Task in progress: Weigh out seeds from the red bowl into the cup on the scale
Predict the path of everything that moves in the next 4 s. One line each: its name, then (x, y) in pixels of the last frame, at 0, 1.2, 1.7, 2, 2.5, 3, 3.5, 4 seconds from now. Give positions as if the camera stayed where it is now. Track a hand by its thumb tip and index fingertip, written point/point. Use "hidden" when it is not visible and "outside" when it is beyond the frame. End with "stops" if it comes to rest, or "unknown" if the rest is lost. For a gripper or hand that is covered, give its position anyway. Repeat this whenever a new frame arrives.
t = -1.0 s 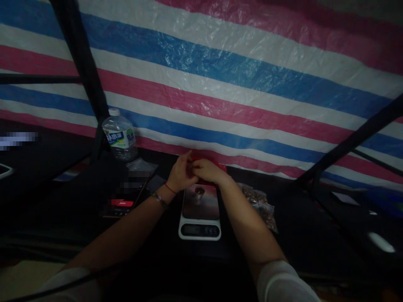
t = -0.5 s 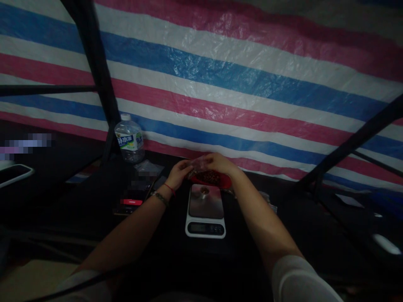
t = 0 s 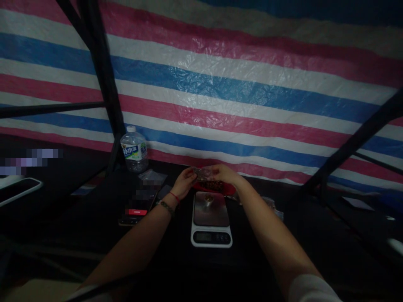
small clear zip bag with seeds: (205, 174) (191, 178) (189, 177) (190, 177) (191, 177) (192, 177) (191, 177) (194, 186)
left hand: (197, 175)/(194, 169) (199, 180)/(196, 176) (196, 178)/(194, 175) (196, 178)/(194, 176) (197, 179)/(195, 176) (197, 179)/(195, 176) (197, 179)/(196, 175) (199, 194)/(200, 190)
right hand: (209, 180)/(201, 171) (209, 207)/(206, 192) (216, 181)/(210, 178) (210, 186)/(206, 185) (213, 183)/(208, 181) (209, 196)/(204, 198) (210, 198)/(203, 195) (214, 193)/(208, 191)

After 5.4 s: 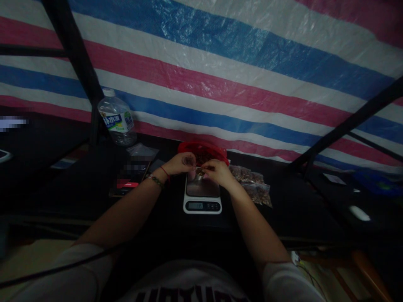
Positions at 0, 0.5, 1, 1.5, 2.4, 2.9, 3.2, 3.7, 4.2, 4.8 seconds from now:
small clear plastic cup: (200, 174) (200, 174) (200, 174) (200, 174) (204, 159) (194, 152) (201, 155) (201, 175) stops
left hand: (197, 170)/(194, 165) (198, 171)/(195, 166) (194, 158)/(191, 152) (195, 164)/(193, 150) (197, 164)/(194, 157) (197, 162)/(193, 153) (196, 162)/(193, 154) (188, 155)/(190, 150) (192, 156)/(192, 150) (191, 152)/(190, 151)
right hand: (203, 170)/(200, 169) (204, 169)/(201, 168) (201, 153)/(195, 153) (190, 161)/(187, 162) (202, 164)/(200, 154) (195, 158)/(190, 150) (201, 161)/(197, 148) (200, 162)/(196, 153) (194, 146)/(194, 146) (198, 150)/(198, 153)

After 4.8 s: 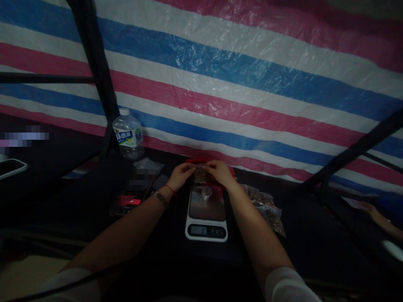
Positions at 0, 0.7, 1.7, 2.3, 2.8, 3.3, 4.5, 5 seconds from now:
small clear zip bag with seeds: (200, 174) (196, 173) (198, 175) (197, 176) (203, 172) (258, 193) hidden (275, 221)
small empty clear zip bag: hidden hidden hidden hidden hidden hidden (174, 186) (204, 164)
left hand: (196, 169)/(196, 167) (192, 164)/(190, 164) (195, 168)/(194, 169) (196, 171)/(197, 172) (195, 168)/(195, 168) (195, 168)/(195, 167) (175, 190)/(172, 193) (200, 168)/(202, 164)
right hand: (204, 167)/(203, 170) (203, 167)/(202, 167) (201, 168)/(200, 169) (198, 171)/(198, 172) (207, 165)/(206, 168) (263, 182)/(263, 183) (240, 196)/(232, 194) (205, 168)/(201, 167)

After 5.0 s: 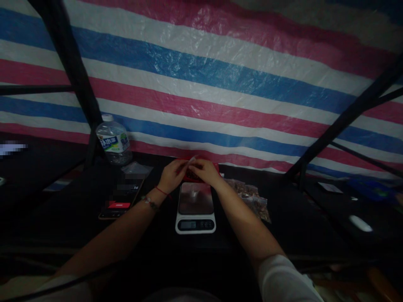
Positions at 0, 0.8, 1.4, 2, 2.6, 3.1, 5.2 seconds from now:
small empty clear zip bag: (190, 164) (192, 166) (189, 168) (187, 171) (188, 171) (186, 168) hidden
left hand: (186, 168)/(188, 164) (190, 177)/(193, 175) (189, 175)/(191, 174) (190, 176)/(190, 177) (188, 174)/(186, 178) (187, 178)/(190, 176) (187, 174)/(186, 175)
right hand: (191, 167)/(188, 166) (191, 174)/(191, 176) (192, 173)/(190, 173) (192, 174)/(189, 174) (196, 173)/(190, 173) (192, 176)/(188, 168) unknown

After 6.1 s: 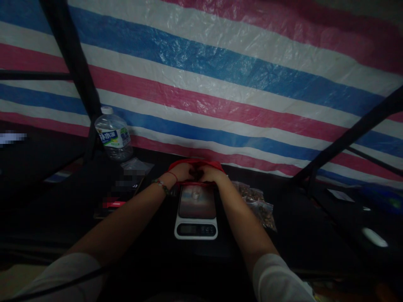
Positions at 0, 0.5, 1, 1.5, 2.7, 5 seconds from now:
left hand: (196, 179)/(195, 179) (198, 200)/(200, 190) (193, 175)/(194, 169) (195, 175)/(193, 169) (189, 177)/(189, 174) unknown

